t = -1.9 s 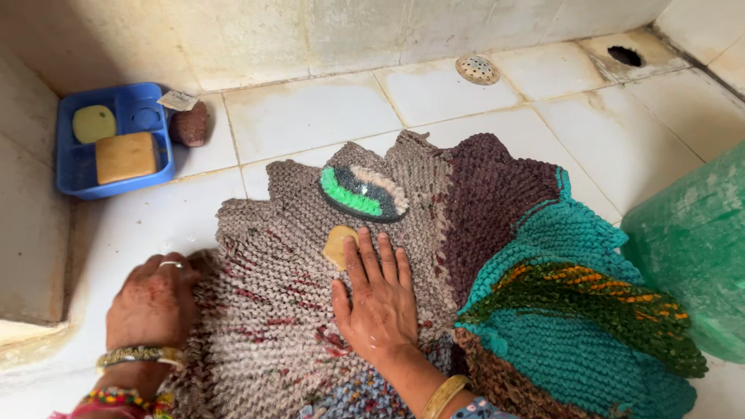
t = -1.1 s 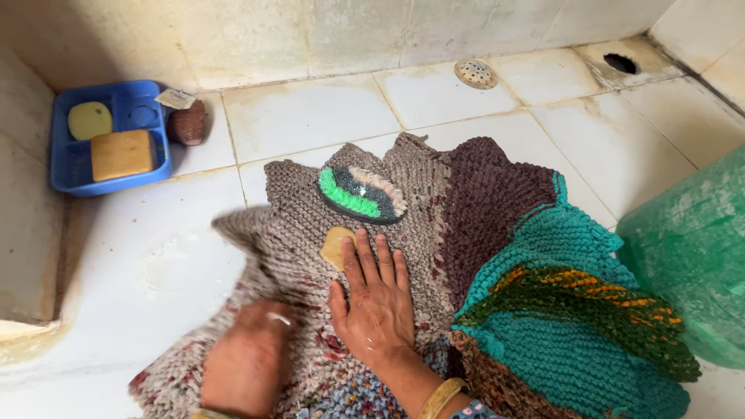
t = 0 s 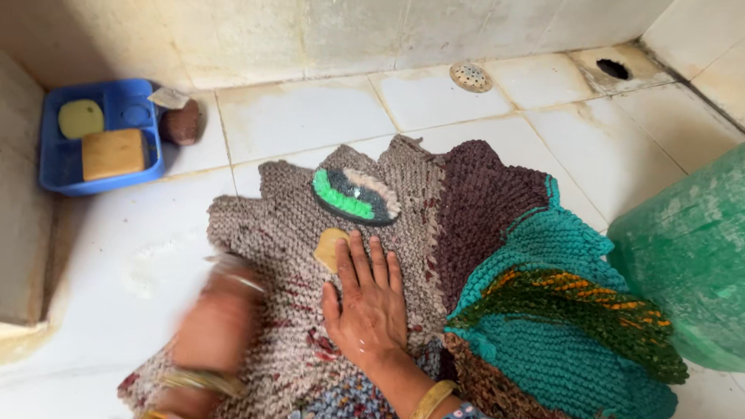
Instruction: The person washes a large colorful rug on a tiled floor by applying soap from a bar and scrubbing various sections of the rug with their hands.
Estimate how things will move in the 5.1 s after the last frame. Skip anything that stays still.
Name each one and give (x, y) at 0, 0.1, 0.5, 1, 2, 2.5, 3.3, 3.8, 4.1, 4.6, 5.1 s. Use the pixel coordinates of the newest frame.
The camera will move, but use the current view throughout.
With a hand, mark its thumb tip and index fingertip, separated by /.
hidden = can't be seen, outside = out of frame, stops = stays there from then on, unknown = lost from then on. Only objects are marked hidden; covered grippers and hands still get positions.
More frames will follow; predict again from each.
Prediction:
left hand: (236, 296)/(239, 284) (266, 317)/(276, 299) (190, 270)/(208, 256) (176, 288)/(142, 274) (177, 274)/(173, 272) (200, 280)/(147, 250) (318, 325)/(292, 278) (222, 293)/(180, 253) (264, 282)/(242, 244) (317, 301)/(301, 253) (312, 305)/(287, 261)
right hand: (329, 285)/(347, 241) (332, 286)/(349, 242) (329, 286)/(347, 243) (333, 288)/(343, 244) (329, 286)/(342, 241) (328, 287)/(341, 241) (328, 284)/(339, 238) (329, 284)/(340, 239) (334, 281)/(344, 238) (344, 278)/(346, 237) (337, 278)/(340, 237)

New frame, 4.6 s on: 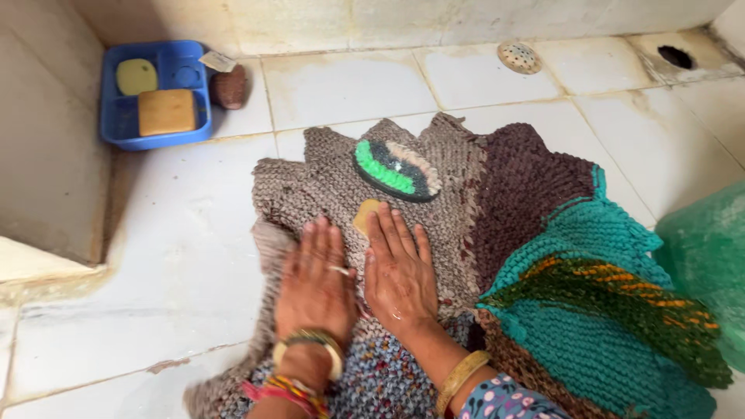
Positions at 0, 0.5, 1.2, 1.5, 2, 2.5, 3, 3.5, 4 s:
left hand: (343, 274)/(330, 226) (338, 277)/(316, 232) (344, 279)/(340, 230) (219, 237)/(183, 198) (266, 249)/(249, 210) (329, 262)/(311, 220) (347, 265)/(336, 220) (252, 239)/(241, 215) (183, 241)/(140, 209)
right hand: (370, 253)/(375, 214) (364, 252)/(369, 213) (363, 255)/(369, 216) (363, 256)/(368, 214) (362, 257)/(369, 215) (356, 255)/(363, 216) (358, 253)/(368, 212) (365, 251)/(372, 211) (351, 255)/(358, 214)

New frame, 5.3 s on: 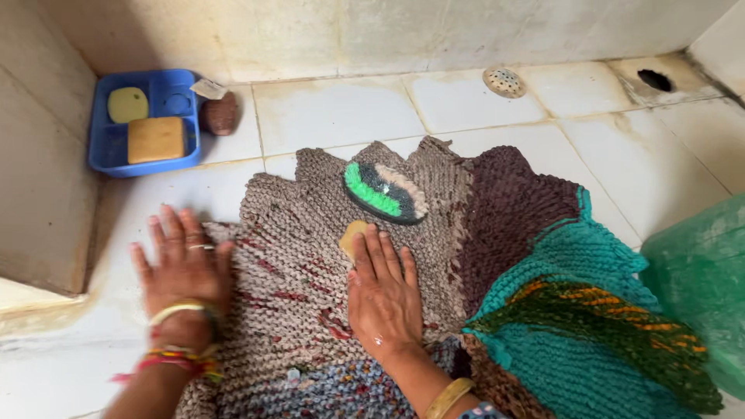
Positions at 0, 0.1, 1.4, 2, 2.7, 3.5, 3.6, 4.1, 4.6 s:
left hand: (236, 245)/(201, 210) (306, 270)/(290, 230) (351, 287)/(334, 244) (340, 293)/(328, 246) (334, 287)/(320, 240) (195, 270)/(180, 243) (173, 270)/(138, 236) (209, 268)/(194, 229) (304, 293)/(304, 252)

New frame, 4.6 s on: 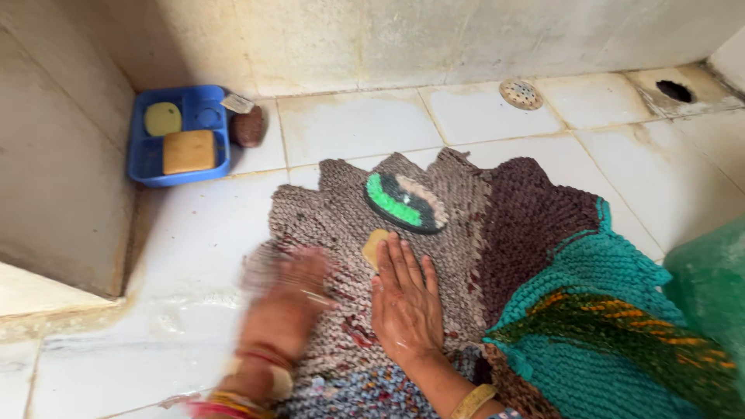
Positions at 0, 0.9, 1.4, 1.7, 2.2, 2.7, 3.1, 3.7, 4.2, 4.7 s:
multicolored knitted rug: (466, 314) (455, 314) (466, 319) (455, 318) (454, 324) (462, 317) (461, 309) (475, 332) (470, 328) (474, 325)
green and beige scrub brush: (405, 203) (405, 203) (405, 203) (405, 203) (382, 205) (518, 215) (526, 228) stops
thin tan soap bar: (376, 247) (376, 247) (376, 247) (376, 247) (364, 272) (362, 271) (354, 255) stops
left hand: (325, 303)/(326, 262) (305, 264)/(279, 224) (349, 326)/(329, 277) (344, 351)/(324, 290) (376, 293)/(374, 252) (378, 310)/(368, 256) (332, 210)/(318, 183) (379, 239)/(353, 209) (358, 219)/(335, 208) (345, 222)/(335, 194)
right hand: (376, 281)/(386, 241) (393, 225)/(393, 173) (515, 292)/(523, 259) (500, 315)/(502, 272) (376, 234)/(366, 184) (470, 260)/(485, 229) (449, 271)/(457, 235) (451, 280)/(460, 244) (455, 279)/(462, 243) (459, 276)/(467, 242)

